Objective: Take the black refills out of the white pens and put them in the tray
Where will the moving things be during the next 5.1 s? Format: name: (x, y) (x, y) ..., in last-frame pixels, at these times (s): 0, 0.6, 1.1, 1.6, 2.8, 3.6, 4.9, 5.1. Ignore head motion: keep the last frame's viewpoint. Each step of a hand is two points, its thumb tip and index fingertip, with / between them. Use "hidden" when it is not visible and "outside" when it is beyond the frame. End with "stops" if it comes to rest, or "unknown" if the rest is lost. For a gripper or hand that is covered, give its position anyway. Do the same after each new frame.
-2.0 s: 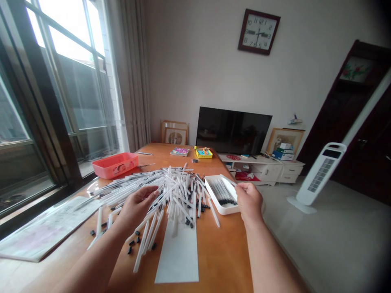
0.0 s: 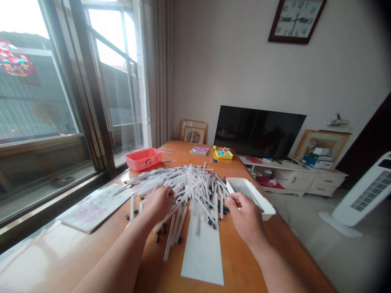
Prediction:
white pen: hidden (205, 207) (210, 203) (211, 202) (205, 208) (209, 203) stops
black pen refill: hidden hidden hidden hidden hidden hidden (164, 184) (175, 184)
left hand: (171, 197)/(173, 199) (196, 201)/(196, 201) (167, 202)/(167, 203) (168, 198)/(168, 201) (184, 198)/(185, 203) (152, 186)/(153, 184) (161, 189)/(163, 186) (174, 187)/(174, 185)
right hand: (230, 199)/(228, 202) (214, 213)/(209, 210) (220, 209)/(214, 206) (220, 208)/(215, 205) (217, 215)/(212, 213) (219, 212)/(214, 209) (218, 212)/(214, 212) (217, 213)/(214, 212)

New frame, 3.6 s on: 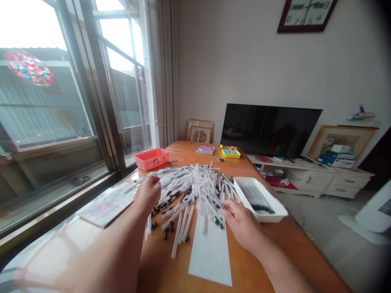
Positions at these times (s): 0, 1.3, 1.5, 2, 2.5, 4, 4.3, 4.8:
black pen refill: hidden (171, 183) (181, 183) (195, 190) (200, 198) (203, 196) stops
left hand: (160, 185)/(160, 182) (169, 188)/(170, 184) (181, 185)/(180, 183) (191, 188)/(190, 189) (193, 189)/(190, 191) (195, 189)/(192, 187) stops

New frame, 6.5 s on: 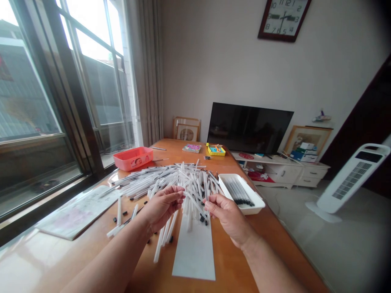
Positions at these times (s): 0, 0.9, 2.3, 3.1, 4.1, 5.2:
white pen: (197, 200) (206, 201) (192, 203) (193, 201) (197, 198) (196, 199)
black pen tip: hidden (202, 220) (180, 187) (183, 187) (183, 189) (181, 190)
left hand: (184, 194)/(183, 192) (198, 221)/(203, 223) (179, 187)/(179, 185) (182, 188)/(183, 186) (181, 189)/(182, 186) (181, 186)/(181, 195)
right hand: (207, 202)/(204, 205) (210, 202)/(210, 206) (198, 214)/(196, 218) (199, 216)/(197, 219) (205, 201)/(206, 205) (209, 197)/(204, 212)

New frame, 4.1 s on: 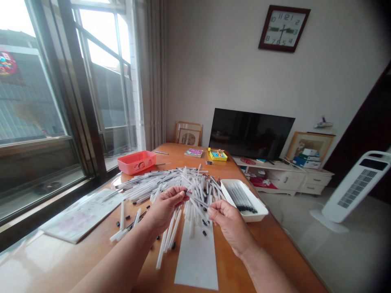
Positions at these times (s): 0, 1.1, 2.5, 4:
white pen: (200, 203) (200, 205) (200, 203) (212, 199)
bunch of white pen barrels: (124, 225) (124, 225) (124, 225) (131, 234)
left hand: (186, 194)/(186, 191) (185, 191)/(185, 200) (186, 192)/(188, 192) (141, 200)/(137, 190)

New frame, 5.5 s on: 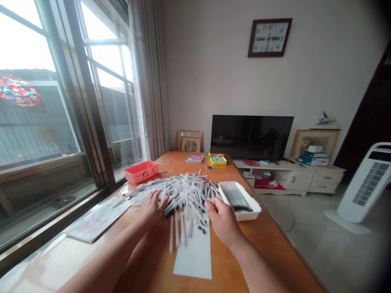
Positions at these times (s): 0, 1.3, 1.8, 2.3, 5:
white pen: (206, 199) (219, 193) stops
left hand: (167, 199)/(162, 191) (179, 197)/(179, 199) (179, 205)/(184, 204) (171, 202)/(174, 199) (184, 191)/(187, 190)
right hand: (207, 203)/(206, 209) (216, 197)/(216, 200) stops

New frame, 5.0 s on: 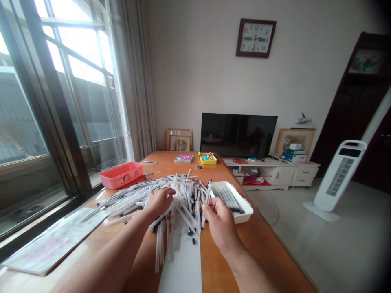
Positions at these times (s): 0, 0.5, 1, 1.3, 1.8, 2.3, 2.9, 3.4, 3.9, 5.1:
white pen: (207, 199) (207, 200) (208, 201) (210, 202) (210, 203) (209, 203) (204, 204) (203, 206) (202, 208) (191, 206)
black pen tip: (211, 181) (211, 181) (214, 184) (223, 190) (224, 190) (225, 192) (224, 196) hidden hidden hidden
white pen end plug: hidden hidden (179, 186) (183, 206) (189, 219) (184, 217) (183, 214) (187, 218) (185, 218) hidden
left hand: (171, 196)/(175, 194) (175, 197)/(176, 198) (178, 191)/(182, 187) (184, 208)/(186, 201) (190, 221)/(192, 217) (183, 213)/(183, 211) (185, 215)/(184, 214) (188, 218)/(189, 220) (187, 218)/(188, 221) (177, 208)/(176, 214)
right hand: (204, 204)/(206, 207) (204, 204)/(206, 206) (205, 203)/(206, 205) (206, 205)/(207, 205) (206, 203)/(206, 205) (205, 203)/(206, 204) (201, 204)/(203, 205) (201, 205)/(201, 208) (200, 207)/(199, 209) (212, 198)/(210, 199)

